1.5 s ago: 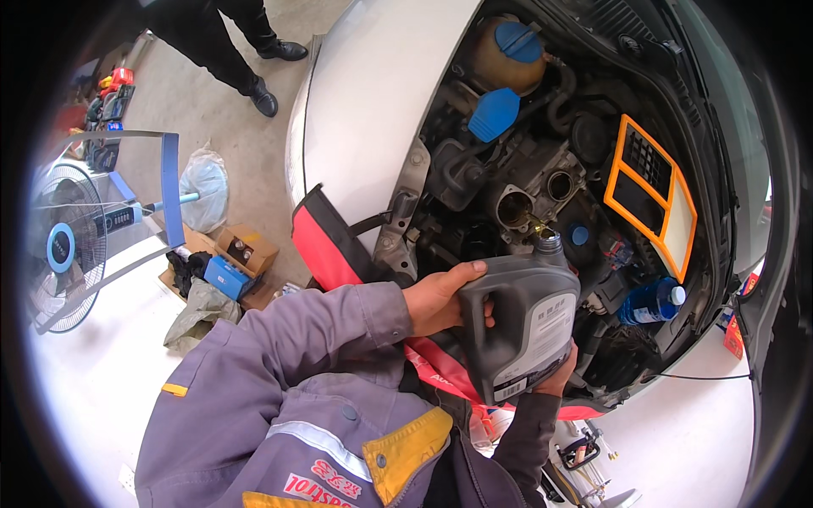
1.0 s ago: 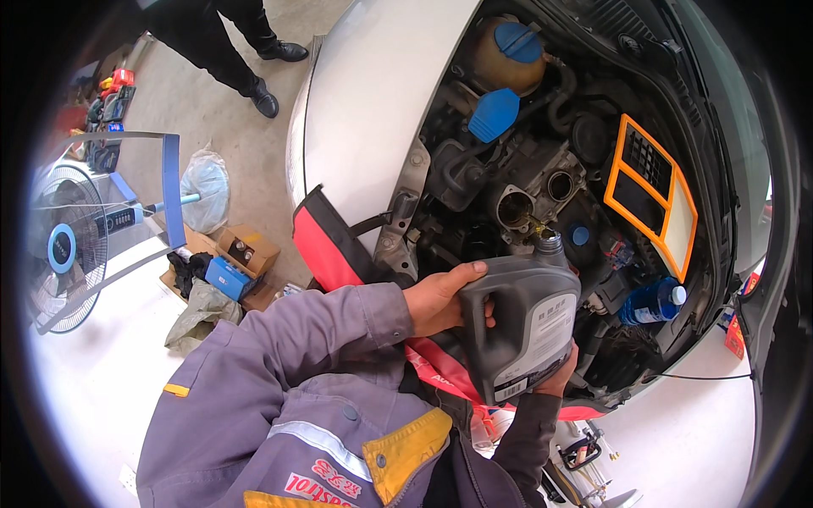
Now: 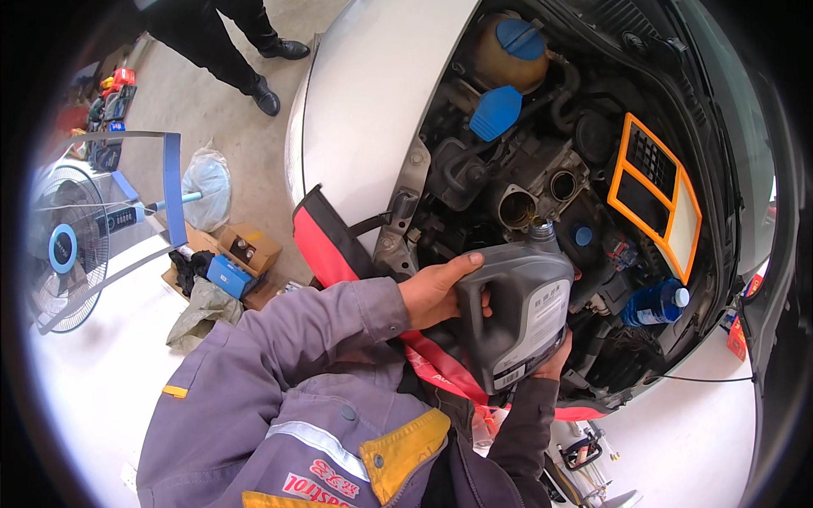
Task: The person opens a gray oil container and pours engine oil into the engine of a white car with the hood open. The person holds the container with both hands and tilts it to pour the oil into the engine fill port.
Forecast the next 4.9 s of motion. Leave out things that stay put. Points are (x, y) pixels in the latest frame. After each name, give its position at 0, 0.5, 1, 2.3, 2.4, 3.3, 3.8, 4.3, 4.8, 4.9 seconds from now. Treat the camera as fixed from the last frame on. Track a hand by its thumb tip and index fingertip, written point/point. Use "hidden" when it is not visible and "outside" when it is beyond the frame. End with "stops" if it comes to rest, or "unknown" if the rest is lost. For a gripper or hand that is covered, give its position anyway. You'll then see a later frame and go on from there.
left hand: (478, 255)/(495, 279) (482, 266)/(496, 283) (483, 266)/(495, 284) (477, 257)/(499, 285) (479, 257)/(501, 286) (478, 261)/(489, 299) stops

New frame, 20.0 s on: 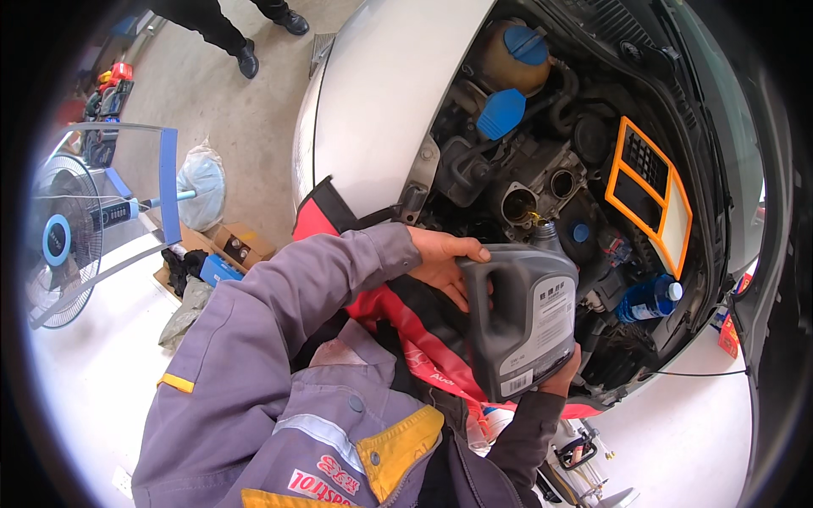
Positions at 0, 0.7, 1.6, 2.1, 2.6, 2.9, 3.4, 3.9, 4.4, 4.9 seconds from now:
gray oil container: (521, 316) (521, 318) (520, 316) (521, 318) (520, 318) (520, 318) (519, 311) (514, 300) stops
right hand: (572, 340)/(556, 324) (572, 341)/(556, 325) (572, 342)/(556, 327) (572, 341)/(557, 327) (573, 343)/(557, 328) (574, 343)/(558, 330) (568, 336)/(553, 322) (563, 315)/(546, 299) (561, 308)/(546, 294) (567, 306)/(549, 294)

